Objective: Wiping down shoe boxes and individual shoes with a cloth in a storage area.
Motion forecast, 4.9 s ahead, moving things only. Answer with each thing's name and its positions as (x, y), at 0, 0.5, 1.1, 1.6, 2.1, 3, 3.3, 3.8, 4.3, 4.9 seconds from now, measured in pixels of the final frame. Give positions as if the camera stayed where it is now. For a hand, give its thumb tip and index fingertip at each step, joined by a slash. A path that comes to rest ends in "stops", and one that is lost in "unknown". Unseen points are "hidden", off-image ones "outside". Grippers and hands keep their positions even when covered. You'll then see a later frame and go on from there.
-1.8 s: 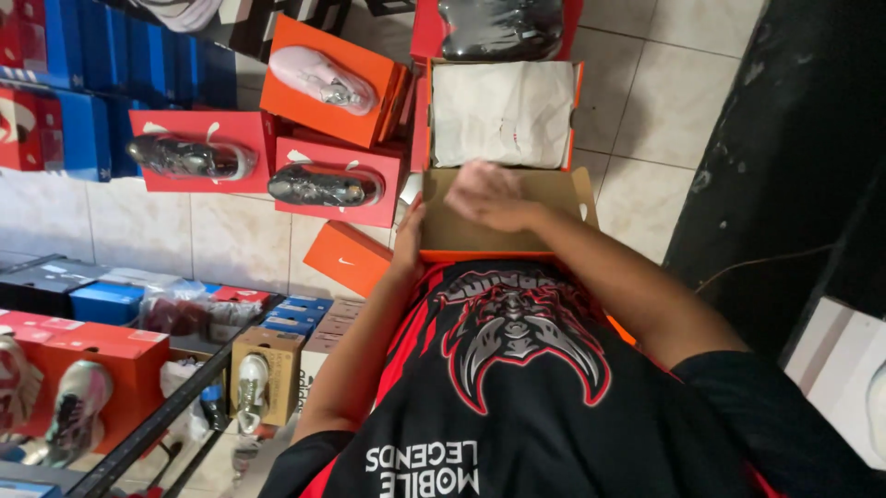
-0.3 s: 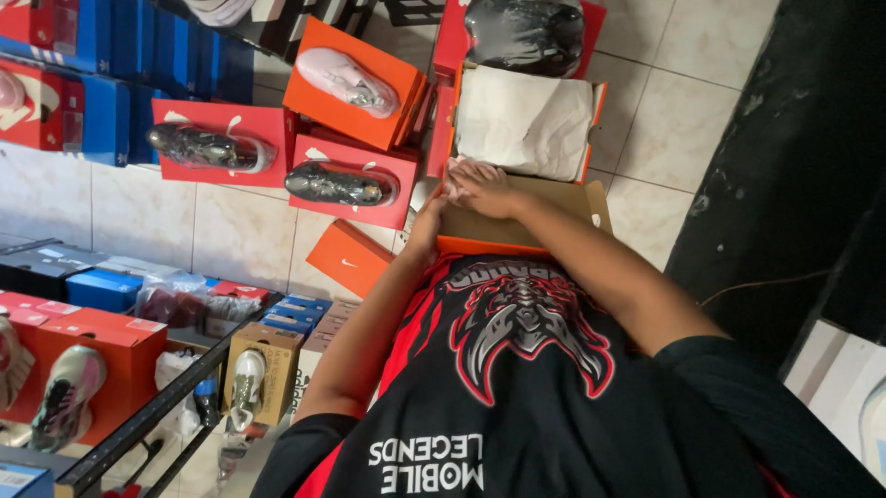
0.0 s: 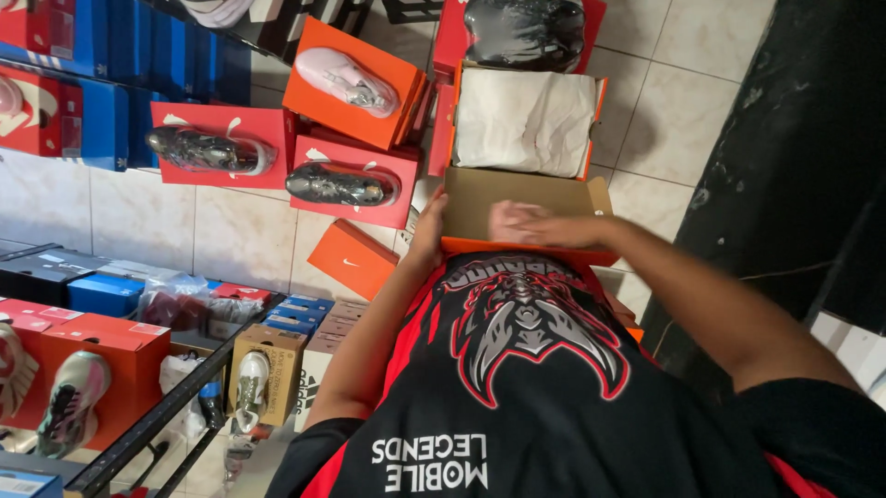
pink cloth: (512, 221) (477, 215) (485, 193) (456, 197) (699, 159) (598, 186) (621, 204) (575, 291) (543, 330) (626, 426)
orange Nike shoe box: (523, 163) (530, 162) (524, 163) (519, 161) (528, 132) (538, 129) (557, 146) (493, 146) (538, 177) (612, 299)
left hand: (445, 193)/(441, 181) (450, 192)/(446, 182) (448, 194)/(445, 182) (448, 185)/(442, 176) (453, 131)/(455, 130) (503, 153)/(476, 124) (496, 194)/(463, 140) (384, 160)/(400, 151) (431, 180)/(459, 162) (577, 226)/(598, 215)
right hand: (523, 240)/(499, 225) (479, 233)/(462, 230) (493, 215)/(472, 195) (462, 219)/(444, 206) (725, 155)/(721, 151) (604, 168)/(593, 167) (630, 178)/(615, 177) (590, 282)/(580, 271) (546, 321)/(539, 308) (668, 392)/(642, 367)

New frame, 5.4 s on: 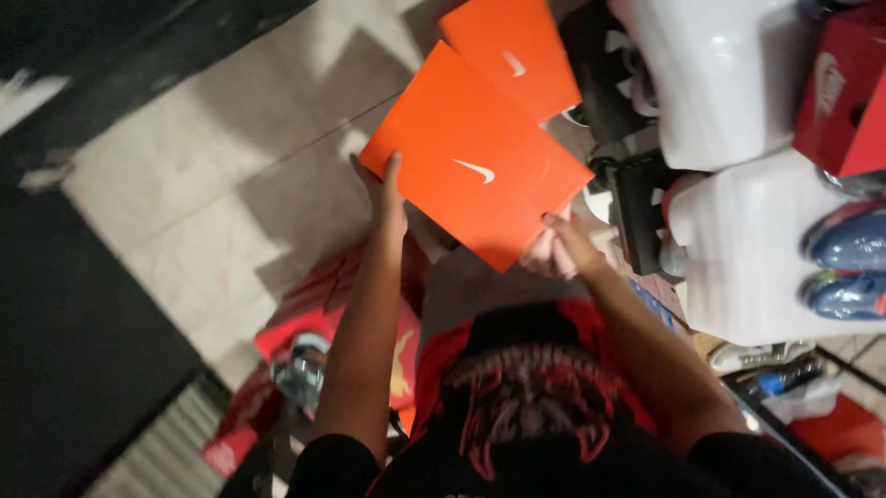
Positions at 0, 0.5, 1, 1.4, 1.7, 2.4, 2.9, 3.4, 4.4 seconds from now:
pink cloth: (551, 250) (538, 184) (544, 153) (550, 136) (568, 116) (552, 134) (557, 200) (583, 229) (435, 215)
orange Nike shoe box: (475, 159) (504, 89) (507, 65) (514, 51) (525, 36) (525, 47) (513, 51) stops
left hand: (400, 143)/(354, 148) (455, 48)/(442, 61) (458, 38)/(448, 54) (474, 43)/(458, 55) (478, 36)/(463, 49) (496, 45)/(475, 57) (465, 138)/(454, 136) (440, 219)/(436, 207) (430, 228)/(395, 222)
right hand: (534, 214)/(533, 201) (544, 150)/(542, 144) (550, 118)/(541, 119) (554, 96)/(543, 103) (570, 71)/(554, 92) (562, 100)/(554, 119) (580, 169)/(561, 172) (620, 198)/(601, 194) (415, 217)/(418, 215)

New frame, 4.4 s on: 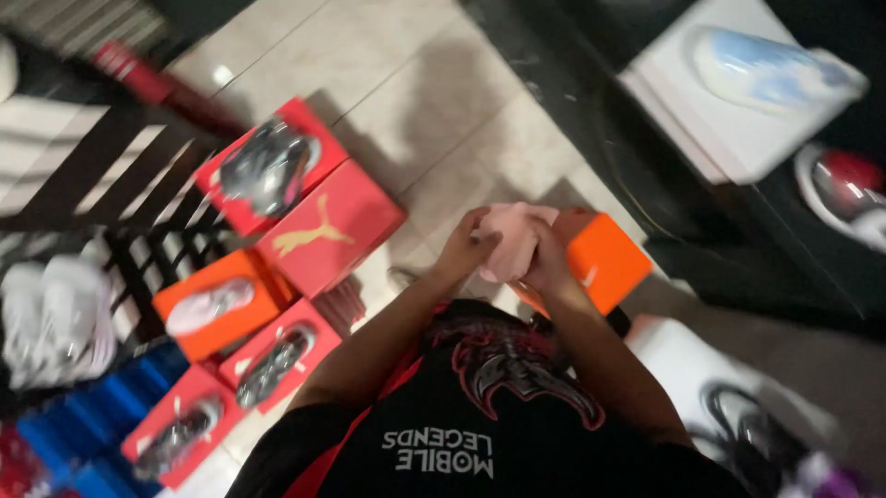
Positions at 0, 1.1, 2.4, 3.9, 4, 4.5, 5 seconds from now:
pink cloth: (509, 239) (353, 284) (435, 379) (378, 412) (382, 384) (388, 224) (357, 167)
orange Nike shoe box: (381, 400) (381, 400) (374, 402) (314, 495) (309, 486) (340, 266) (308, 203)
left hand: (495, 238)/(486, 212) (371, 339)/(362, 341) (378, 406)/(364, 410) outside outside (318, 322)/(302, 328) (289, 247)/(285, 262)
right hand: (518, 223)/(508, 226) (341, 278)/(336, 274) (427, 384)/(434, 387) (349, 423)/(362, 413) (355, 399)/(369, 380) (354, 231)/(370, 215) (340, 154)/(341, 135)

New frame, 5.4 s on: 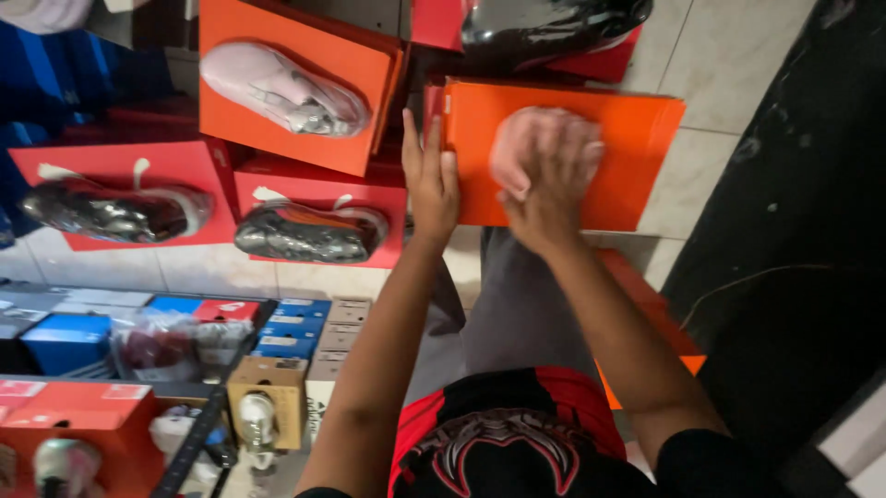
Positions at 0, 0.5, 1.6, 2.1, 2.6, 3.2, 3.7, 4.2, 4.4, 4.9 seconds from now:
pink cloth: (540, 145) (524, 120) (491, 144) (480, 143) (512, 121) (506, 98) (656, 155) (604, 178) (642, 113) (647, 129)
orange Nike shoe box: (556, 156) (557, 157) (568, 159) (568, 159) (568, 159) (568, 159) (560, 161) (551, 153) (536, 157) (547, 159)
left hand: (450, 151)/(439, 116) (445, 150)/(443, 119) (410, 176)/(396, 132) (436, 200)/(399, 140) (385, 156)/(400, 147) (375, 167)/(395, 153) (459, 156)/(440, 126) (469, 144)/(442, 109) stops
right hand: (497, 189)/(526, 128) (542, 149)/(502, 133) (471, 186)/(459, 153) (454, 192)/(442, 156) (479, 168)/(485, 120) (463, 141)/(474, 82) (599, 169)/(627, 128) (549, 203)/(565, 161) (579, 134)/(605, 87) (589, 158)/(620, 110)

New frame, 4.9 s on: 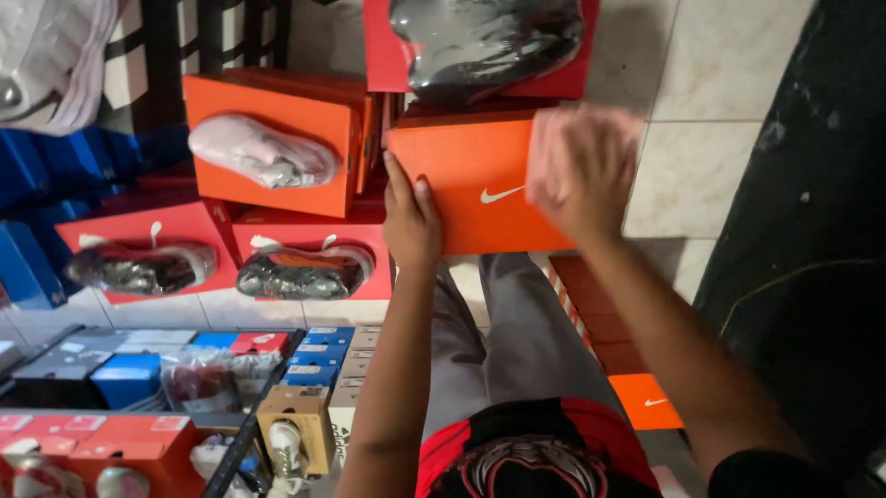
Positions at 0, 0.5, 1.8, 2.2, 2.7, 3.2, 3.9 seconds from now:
pink cloth: (581, 149) (376, 133) (435, 119) (543, 114) (394, 127) (420, 125) (532, 120)
right hand: (531, 183)/(551, 135) (381, 150)/(376, 126) (423, 144)/(412, 108) (524, 142)/(515, 108) (385, 153)/(371, 123) (422, 153)/(401, 125) (523, 139)/(495, 106)

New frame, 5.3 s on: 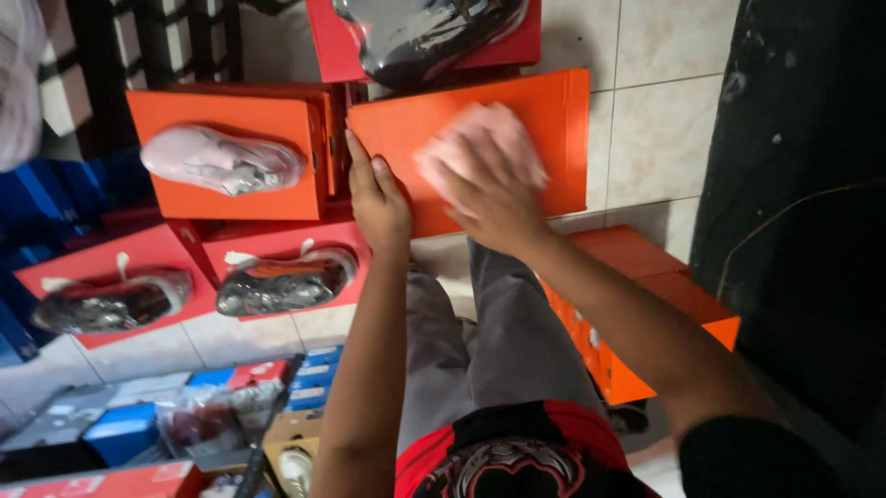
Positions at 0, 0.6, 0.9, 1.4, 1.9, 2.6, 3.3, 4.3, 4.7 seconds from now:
pink cloth: (482, 152) (541, 176) (583, 101) (564, 221) (462, 227) (443, 229) (529, 225) (440, 234) (476, 266)
orange Nike shoe box: (468, 155) (464, 146) (474, 146) (471, 145) (476, 150) (472, 157) (470, 173) (477, 152) (463, 152)
left hand: (373, 159)/(345, 132) (377, 153)/(342, 125) (392, 153)/(346, 128) (393, 148)/(347, 127) (396, 153)/(345, 126) (397, 157)/(348, 130) (389, 184)/(349, 140) (399, 183)/(360, 145) (440, 251)/(405, 186)
right hand: (438, 196)/(425, 156) (496, 209)/(504, 165) (571, 104)/(588, 60) (569, 197)/(573, 186) (475, 194)/(490, 224) (467, 205)/(480, 221) (529, 207)/(531, 207) (445, 212)/(453, 200) (505, 251)/(481, 245)

